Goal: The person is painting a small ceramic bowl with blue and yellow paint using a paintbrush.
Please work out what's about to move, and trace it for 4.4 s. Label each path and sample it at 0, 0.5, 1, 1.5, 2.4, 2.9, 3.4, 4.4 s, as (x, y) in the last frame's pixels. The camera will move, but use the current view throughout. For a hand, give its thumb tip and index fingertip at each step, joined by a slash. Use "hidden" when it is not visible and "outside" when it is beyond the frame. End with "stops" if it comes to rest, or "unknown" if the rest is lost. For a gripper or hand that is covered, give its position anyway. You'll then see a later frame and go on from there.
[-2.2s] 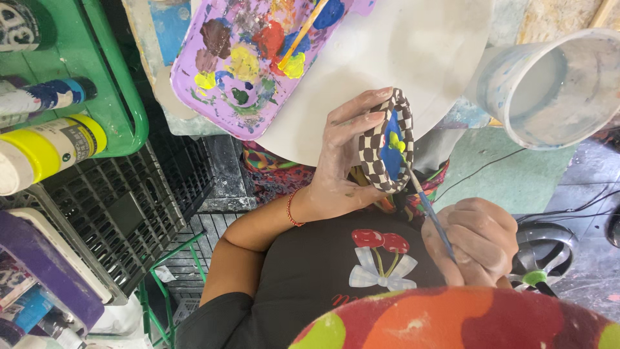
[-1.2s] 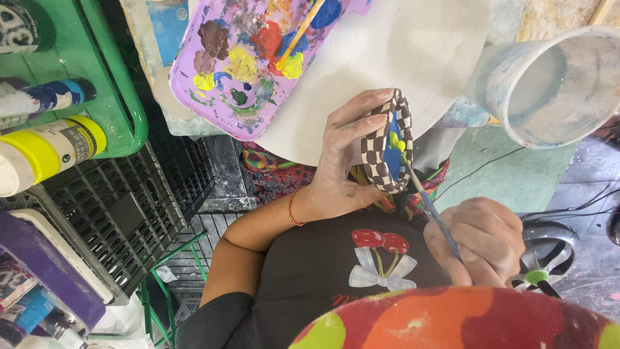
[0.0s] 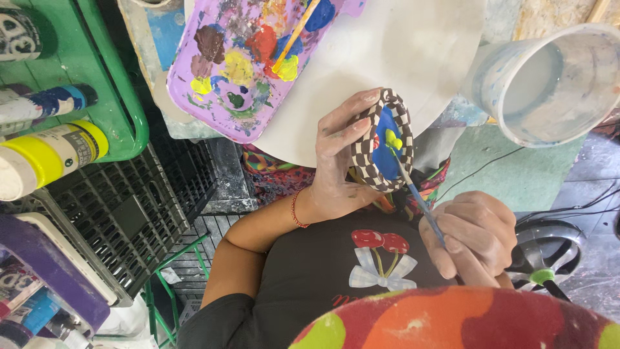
checkered ceramic bowl with blue interior: (384, 141) (386, 142) (382, 149) (384, 156) (380, 154) stops
blue-handled paintbrush: (422, 206) (419, 203) (489, 229) (513, 225) (504, 219) (504, 212) (503, 210) (512, 204)
left hand: (399, 187)/(365, 124) (401, 182)/(369, 130) (410, 195)/(348, 119) (398, 213)/(357, 120) (376, 219)/(368, 109) (374, 221)/(367, 110) (375, 221)/(371, 110) (356, 215)/(367, 102)
right hand: (410, 214)/(443, 228) (411, 216)/(446, 236) (539, 258)/(597, 283) (566, 231)/(597, 264) (558, 241)/(538, 209) (568, 239)/(523, 207) (561, 230)/(520, 205) (572, 192)/(614, 226)

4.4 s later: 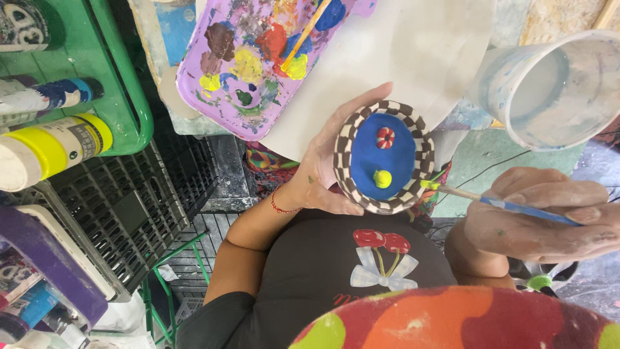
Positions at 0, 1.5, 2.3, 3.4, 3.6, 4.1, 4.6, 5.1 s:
blue-handled paintbrush: (513, 207) (500, 208) (495, 223) (463, 241) (459, 244) (493, 225) (494, 222) (451, 247)
left hand: (359, 214)/(373, 101) (339, 199)/(380, 106) (338, 198)/(381, 107) (341, 200)/(386, 102) (341, 200)/(383, 107) (343, 198)/(384, 106) (342, 199)/(383, 106) (350, 212)/(375, 98)
right hand: (574, 195)/(616, 229) (519, 202)/(555, 218) (513, 228)/(553, 189) (462, 241)/(593, 281) (454, 246)/(588, 294) (503, 244)/(521, 212) (484, 222)/(518, 209) (442, 233)/(482, 241)

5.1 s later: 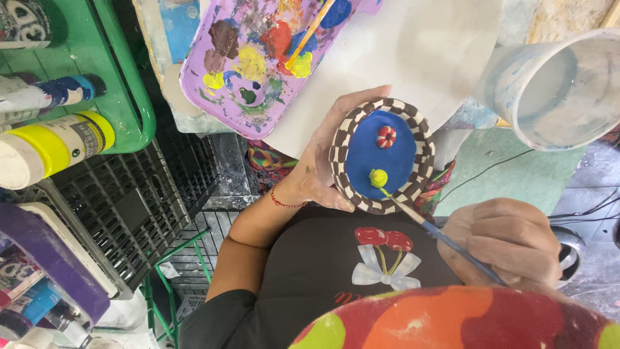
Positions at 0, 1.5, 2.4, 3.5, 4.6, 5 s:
checkered ceramic bowl with blue interior: (382, 155) (387, 157) (390, 160) stops
blue-handled paintbrush: (453, 245) (500, 242) (485, 249) (505, 237) (501, 235) (503, 241)
left hand: (353, 209)/(378, 94) (360, 211)/(379, 100) (359, 215)/(383, 103) (366, 222)/(383, 109) stops
right hand: (445, 231)/(486, 239) (554, 269)/(526, 229) (539, 266)/(548, 253) (545, 222)/(535, 207) (557, 259)/(505, 222) (547, 272)/(559, 228)

